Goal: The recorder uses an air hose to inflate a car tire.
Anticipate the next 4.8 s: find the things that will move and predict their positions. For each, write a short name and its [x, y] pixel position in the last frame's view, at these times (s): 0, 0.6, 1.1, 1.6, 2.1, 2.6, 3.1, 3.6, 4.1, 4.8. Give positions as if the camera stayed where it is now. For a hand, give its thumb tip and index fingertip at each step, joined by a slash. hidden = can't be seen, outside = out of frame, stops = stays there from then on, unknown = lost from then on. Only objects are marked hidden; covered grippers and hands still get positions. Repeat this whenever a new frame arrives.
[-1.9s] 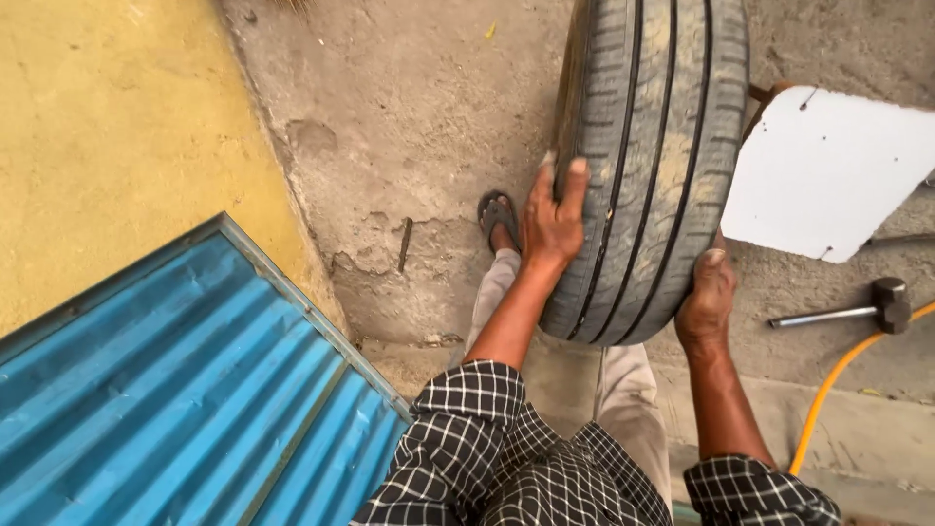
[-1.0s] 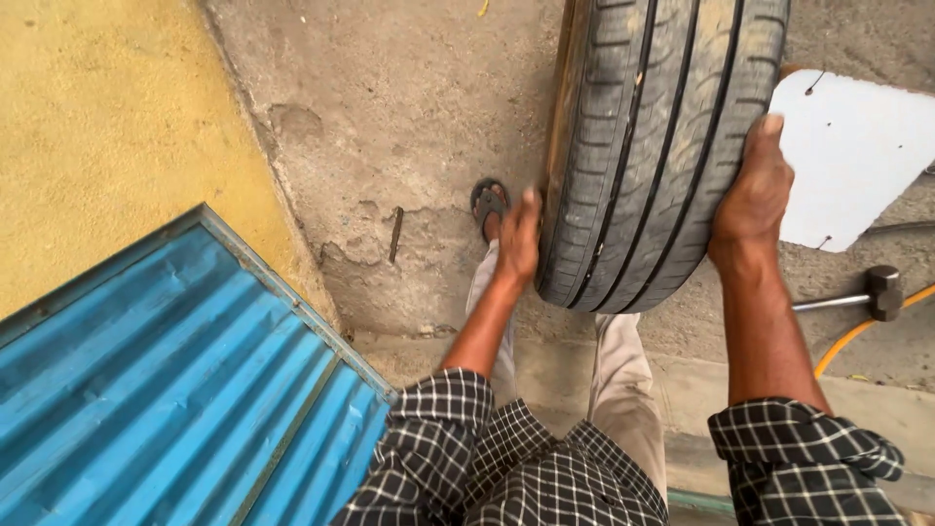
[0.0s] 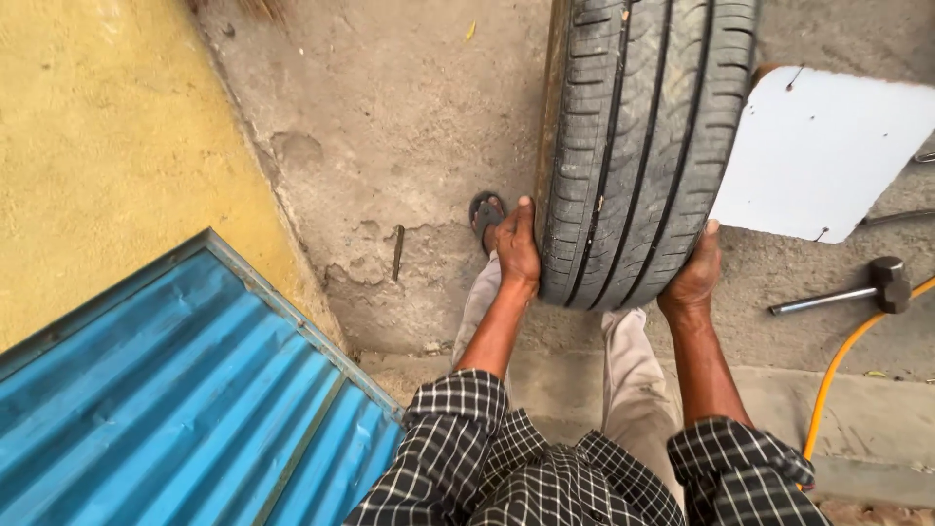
car tire on rusty steel rim: [643, 131] [625, 180] [649, 141] [625, 132] [632, 128] [646, 123] [620, 194] [623, 197] [637, 153] [650, 118]
left hand: [522, 199]/[541, 224] [527, 214]/[548, 230] [544, 198]/[553, 185] [513, 181]/[535, 210] [511, 157]/[539, 157] [526, 215]/[534, 220] [535, 218]/[551, 230] [551, 241]/[551, 240] [558, 113]/[537, 150] [584, 191]/[550, 177]
right hand: [722, 223]/[680, 202] [719, 223]/[682, 220] [738, 218]/[689, 197] [719, 190]/[657, 201] [716, 217]/[671, 210] [725, 221]/[676, 209] [720, 195]/[672, 203] [719, 216]/[669, 224] [682, 224]/[722, 185] [719, 126]/[743, 99]

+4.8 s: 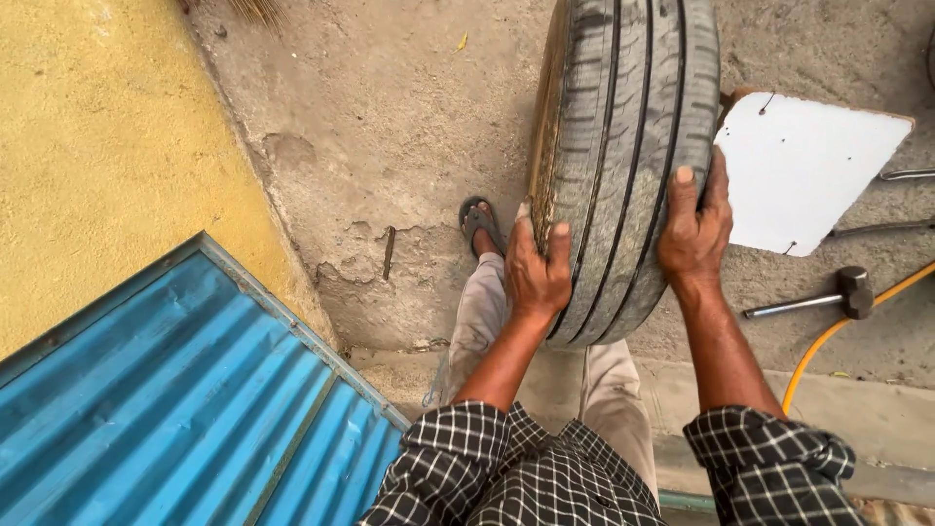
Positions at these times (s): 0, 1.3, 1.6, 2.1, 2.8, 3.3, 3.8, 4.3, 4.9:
car tire on rusty steel rim: [625, 158] [611, 135] [619, 141] [626, 134] [461, 101] [472, 112] [520, 125] [527, 132] [527, 132]
left hand: [563, 226]/[533, 205] [555, 28]/[503, 47] [567, 28]/[512, 47] [575, 44]/[521, 44] [375, 216]/[388, 215] [424, 247]/[450, 219] [509, 259]/[531, 242] [497, 286]/[509, 283] [506, 469]/[504, 460]
right hand: [685, 172]/[711, 142] [622, 269]/[675, 216] [627, 273]/[681, 221] [590, 212]/[717, 159] [531, 263]/[574, 220] [624, 367]/[650, 345] [670, 357]/[689, 340] [631, 340]/[654, 325] [651, 404]/[666, 361]

